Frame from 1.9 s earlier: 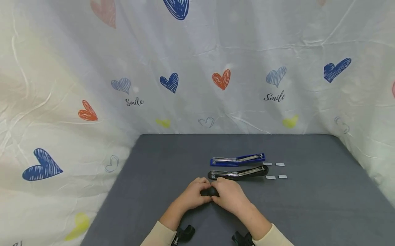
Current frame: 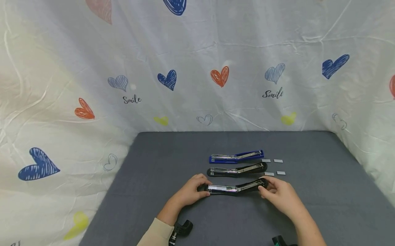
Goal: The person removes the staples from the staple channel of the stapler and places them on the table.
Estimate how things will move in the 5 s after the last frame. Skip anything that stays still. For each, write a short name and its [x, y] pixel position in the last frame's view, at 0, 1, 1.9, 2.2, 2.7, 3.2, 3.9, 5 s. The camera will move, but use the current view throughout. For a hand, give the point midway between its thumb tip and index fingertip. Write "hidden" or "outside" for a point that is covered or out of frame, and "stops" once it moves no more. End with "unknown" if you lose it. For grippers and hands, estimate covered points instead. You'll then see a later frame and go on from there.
silver staple strip: [222, 188] [222, 188] [222, 188] [219, 188] [219, 187] [224, 182] [250, 171] [275, 185]
right hand: [257, 183] [243, 179] [223, 192] [221, 188] [219, 186] [226, 182] [253, 172] [278, 185]

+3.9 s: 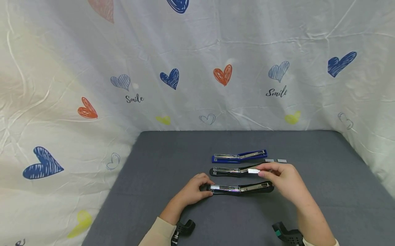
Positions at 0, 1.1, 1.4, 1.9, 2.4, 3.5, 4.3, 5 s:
silver staple strip: [254, 171] [279, 185] [275, 190] stops
right hand: [257, 172] [282, 185] [276, 190] [276, 192] [277, 182] [231, 173] [216, 187] [216, 187]

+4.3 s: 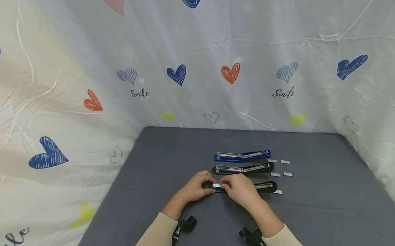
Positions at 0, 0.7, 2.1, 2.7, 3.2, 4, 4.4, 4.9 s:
silver staple strip: [217, 185] [217, 185] [217, 183] [221, 179] [239, 175] [271, 178] [287, 184] [290, 193]
right hand: [219, 186] [219, 186] [216, 182] [223, 178] [242, 174] [273, 179] [290, 185] [294, 192]

